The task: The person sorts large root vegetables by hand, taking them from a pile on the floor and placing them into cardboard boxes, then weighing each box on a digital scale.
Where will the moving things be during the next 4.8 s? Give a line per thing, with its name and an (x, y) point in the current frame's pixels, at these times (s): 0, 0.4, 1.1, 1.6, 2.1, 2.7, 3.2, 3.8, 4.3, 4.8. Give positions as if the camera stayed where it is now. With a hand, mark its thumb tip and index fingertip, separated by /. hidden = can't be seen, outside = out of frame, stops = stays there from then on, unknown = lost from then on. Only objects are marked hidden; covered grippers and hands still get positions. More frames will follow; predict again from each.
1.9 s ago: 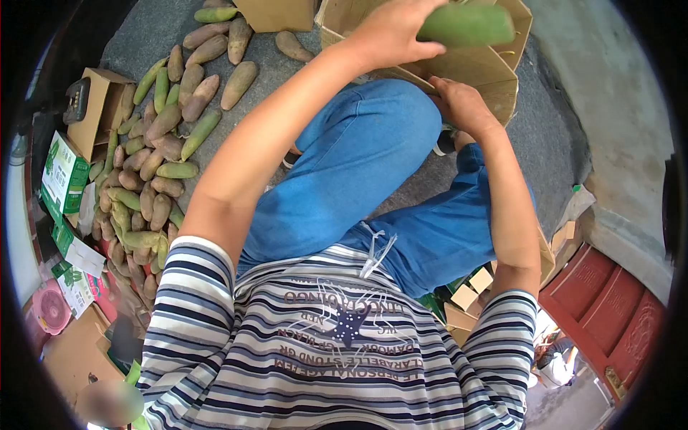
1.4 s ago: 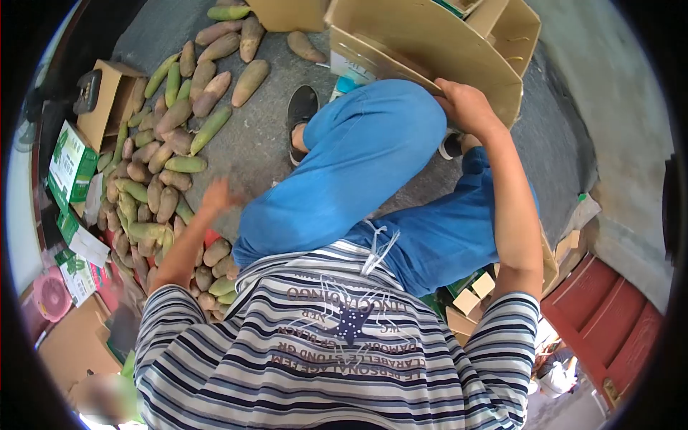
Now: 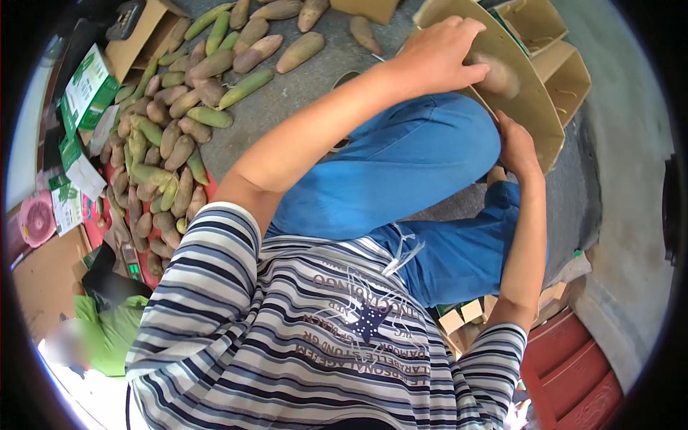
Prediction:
pinkish radish: (495, 75) (458, 65) stops
brown-green radish: (179, 153) (179, 153) (180, 151) (190, 158) (282, 84) hidden hidden hidden (488, 99) (488, 99)
long green radish: (246, 88) (246, 88) (246, 88) (246, 88) (246, 88) (246, 88) (246, 88) (257, 103) (272, 124) (285, 78)
left hand: (482, 62)/(478, 27) (288, 119)/(282, 108) (188, 148)/(184, 136) (210, 160)/(208, 143) (295, 94)/(273, 70) (438, 47)/(430, 18) (247, 100)/(236, 89) (254, 107)/(246, 90) (269, 132)/(263, 114) (301, 81)/(289, 69)

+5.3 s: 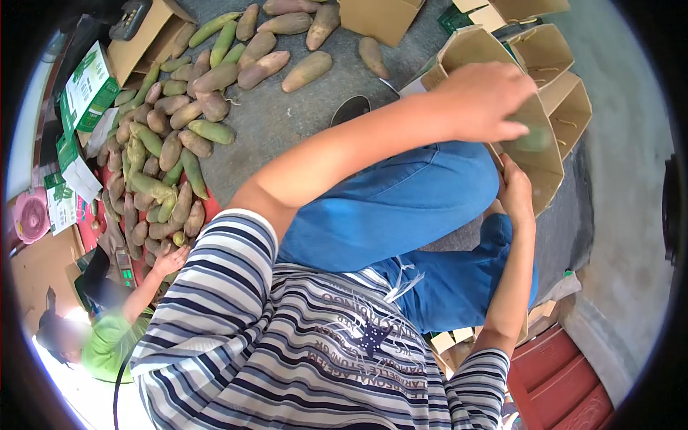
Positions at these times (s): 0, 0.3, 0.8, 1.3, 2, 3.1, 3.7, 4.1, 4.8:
long green radish: (529, 137) hidden hidden hidden (470, 134) stops
tan radish: (306, 71) (306, 71) (311, 69) (326, 99) (352, 82) hidden hidden hidden (466, 104)
brown radish: (215, 78) (215, 78) (215, 78) (215, 78) (215, 78) (215, 78) (217, 82) (235, 106) (380, 56)
left hand: (521, 126)/(524, 97) (341, 65)/(333, 49) (312, 90)/(302, 70) (323, 114)/(308, 94) (347, 100)/(343, 87) (225, 125)/(211, 121) (216, 89)/(199, 89) (235, 108)/(232, 115) (374, 73)/(363, 58)

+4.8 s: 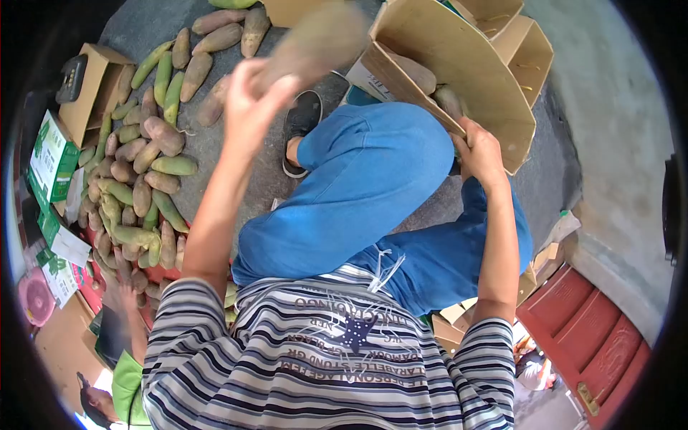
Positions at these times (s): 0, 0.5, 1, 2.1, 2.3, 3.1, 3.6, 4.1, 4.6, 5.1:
brown radish: (312, 48) (478, 124) stops
pink-purple radish: (214, 101) (217, 98) (233, 109) (374, 29) (480, 91) (474, 127) (474, 127) (453, 110) (463, 92) (450, 94)
green-printed cardboard box: (446, 77) (446, 77) (446, 77) (446, 77) (446, 77) (440, 82) (430, 79) (438, 83) (430, 77) (428, 76)
left hand: (293, 76)/(281, 62) (239, 99)/(228, 80) (245, 147)/(235, 131) (399, 79)/(384, 6) (463, 97)/(482, 44) (502, 110)/(512, 86) (462, 117)/(468, 98) (435, 101)/(454, 79) (452, 76)/(465, 61) (422, 94)/(428, 90)
right hand: (453, 136)/(461, 131) (449, 135)/(454, 135) (452, 136)/(455, 134) (453, 140)/(459, 134) (452, 140)/(459, 135) (517, 149)/(524, 142) (520, 217)/(523, 212) (502, 174)/(513, 164) (486, 162)/(481, 154) (480, 162)/(485, 155)

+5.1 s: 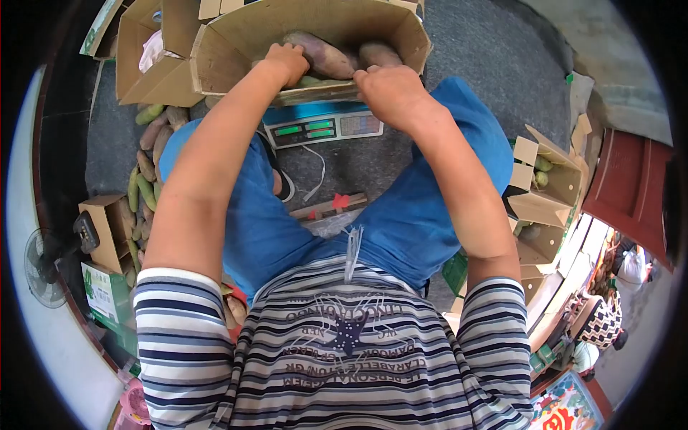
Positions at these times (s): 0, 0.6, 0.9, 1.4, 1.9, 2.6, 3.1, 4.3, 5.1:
green-printed cardboard box: (310, 54) (309, 73) (309, 76) (313, 78) (329, 63) (308, 59) (317, 56) (544, 105) (528, 107)
left hand: (294, 78)/(300, 69) (302, 75)/(295, 48) (300, 86)/(292, 58) (309, 91)/(305, 63) (314, 107)/(316, 77) (210, 49)/(186, 46) (209, 54)/(206, 63) (446, 105)/(442, 99) (337, 116)/(334, 109)
right hand: (364, 93)/(366, 83) (353, 87)/(355, 71) (351, 92)/(354, 78) (441, 118)/(449, 103) (460, 145)/(465, 124) (483, 77)/(477, 74) (419, 50)/(427, 64) (491, 87)/(490, 88) (488, 79)/(495, 78)

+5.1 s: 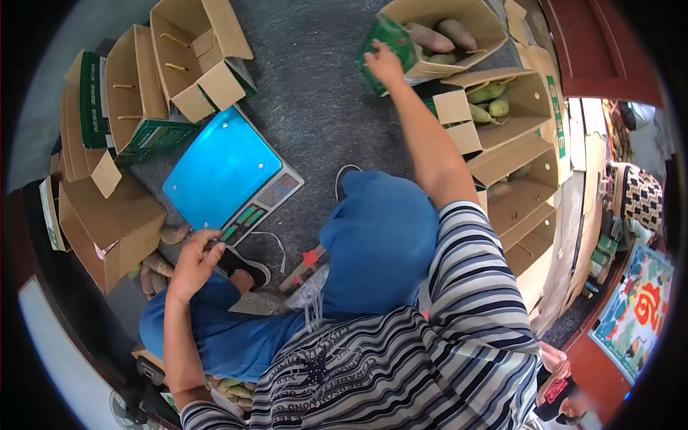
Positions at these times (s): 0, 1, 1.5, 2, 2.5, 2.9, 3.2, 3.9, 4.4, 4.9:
green-printed cardboard box: (202, 56) (202, 56) (202, 56) (202, 56) (208, 59) (238, 25) (309, 32) (336, 35) (170, 133) (180, 192)
left hand: (220, 247)/(219, 238) (227, 279)/(224, 261) (219, 281)/(215, 262) (224, 281)/(217, 266) (230, 270)/(221, 258) (233, 266)/(225, 253) (237, 263)/(229, 252) (232, 263)/(231, 254) (243, 274)/(244, 262) (252, 294)/(252, 280)

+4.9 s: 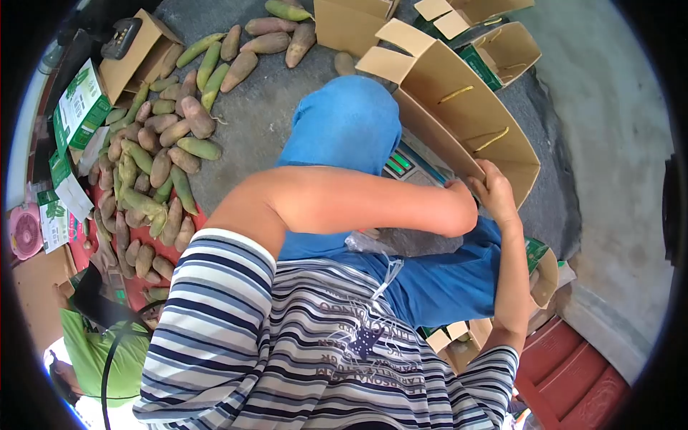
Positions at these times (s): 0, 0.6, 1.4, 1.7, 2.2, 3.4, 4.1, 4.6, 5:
green-printed cardboard box: (454, 116) (456, 120) (458, 104) (452, 103) (453, 99) (454, 98) (454, 112) (457, 114) (464, 116)
green radish with long root: (143, 203) (143, 203) (143, 203) (142, 203) (144, 202) (242, 105) stops
brown oval radish: (160, 168) (160, 168) (160, 168) (160, 168) (160, 168) (161, 163) (183, 161) (274, 102) (450, 87)
left hand: (441, 224)/(446, 220) (321, 89)/(325, 75) (178, 212)/(169, 216) (170, 208)/(171, 210) (174, 204)/(174, 208) (166, 170)/(158, 161) (193, 185)/(178, 167) (282, 113)/(260, 91) (449, 107)/(441, 71)
right hand: (473, 178)/(477, 163) (471, 172)/(481, 144) (473, 173)/(475, 159) stops

